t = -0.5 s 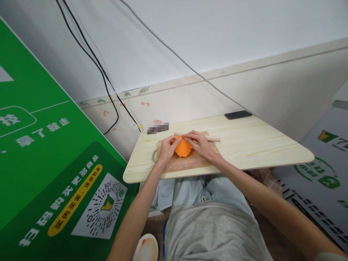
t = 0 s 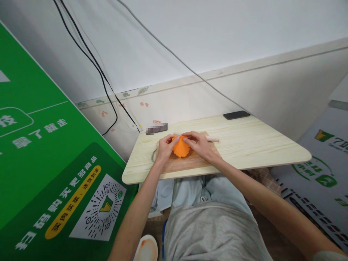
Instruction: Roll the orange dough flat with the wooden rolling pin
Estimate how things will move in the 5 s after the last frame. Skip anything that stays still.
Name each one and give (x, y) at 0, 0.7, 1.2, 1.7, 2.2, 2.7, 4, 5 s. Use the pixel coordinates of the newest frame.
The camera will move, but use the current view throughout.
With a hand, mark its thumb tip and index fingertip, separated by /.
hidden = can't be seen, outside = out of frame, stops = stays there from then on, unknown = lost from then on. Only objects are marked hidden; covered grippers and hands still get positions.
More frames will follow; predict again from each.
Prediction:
right hand: (183, 138)/(181, 135) (182, 138)/(180, 133) (184, 136)/(183, 135) (184, 137)/(181, 136) (184, 136)/(183, 136) (184, 136)/(183, 136) (188, 132)/(186, 132) (185, 136)/(184, 135)

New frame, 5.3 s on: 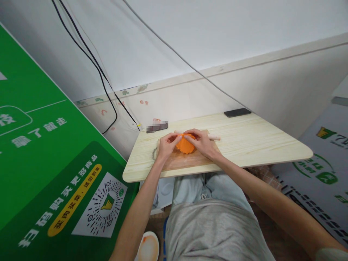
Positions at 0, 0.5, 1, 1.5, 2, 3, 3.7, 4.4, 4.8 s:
right hand: (184, 136)/(183, 135) (184, 137)/(180, 134) (186, 134)/(184, 135) (188, 133)/(185, 128) (186, 134)/(185, 135) (185, 135)/(180, 132) (187, 133)/(185, 129) (185, 135)/(182, 134) (184, 136)/(182, 135)

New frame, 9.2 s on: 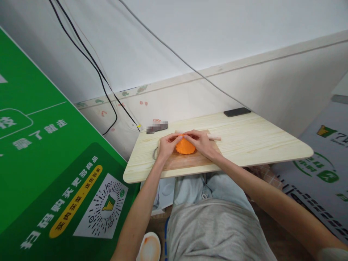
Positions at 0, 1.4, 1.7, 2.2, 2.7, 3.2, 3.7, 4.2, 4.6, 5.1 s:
orange dough: (185, 146) (186, 138) (185, 141) (187, 143) stops
left hand: (183, 136)/(182, 135) (184, 136)/(181, 128) (184, 137)/(182, 131) (185, 138)/(183, 131) (184, 138)/(182, 133) (184, 136)/(183, 132) (184, 136)/(183, 136) stops
right hand: (184, 136)/(182, 136) (187, 132)/(185, 129) (186, 133)/(183, 130) (186, 133)/(183, 132) (187, 133)/(183, 133) (185, 133)/(183, 132) (184, 135)/(183, 136) (184, 135)/(183, 136) (187, 133)/(184, 130) (186, 134)/(183, 134)

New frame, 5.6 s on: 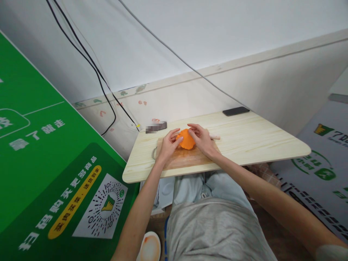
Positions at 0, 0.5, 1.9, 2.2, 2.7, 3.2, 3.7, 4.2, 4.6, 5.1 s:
left hand: (184, 136)/(181, 129) (183, 136)/(182, 133) (182, 134)/(181, 133) (181, 134)/(181, 135) (184, 136)/(182, 131) (182, 135)/(181, 132) (182, 136)/(181, 134) (182, 135)/(180, 131) (183, 136)/(182, 135) (182, 137)/(182, 136)
right hand: (189, 129)/(186, 126) (185, 134)/(182, 133) (184, 133)/(184, 132) (185, 134)/(183, 132) (187, 134)/(184, 134) (185, 134)/(182, 130) (184, 135)/(180, 133) (186, 132)/(184, 130) (184, 134)/(182, 134) (183, 135)/(181, 135)

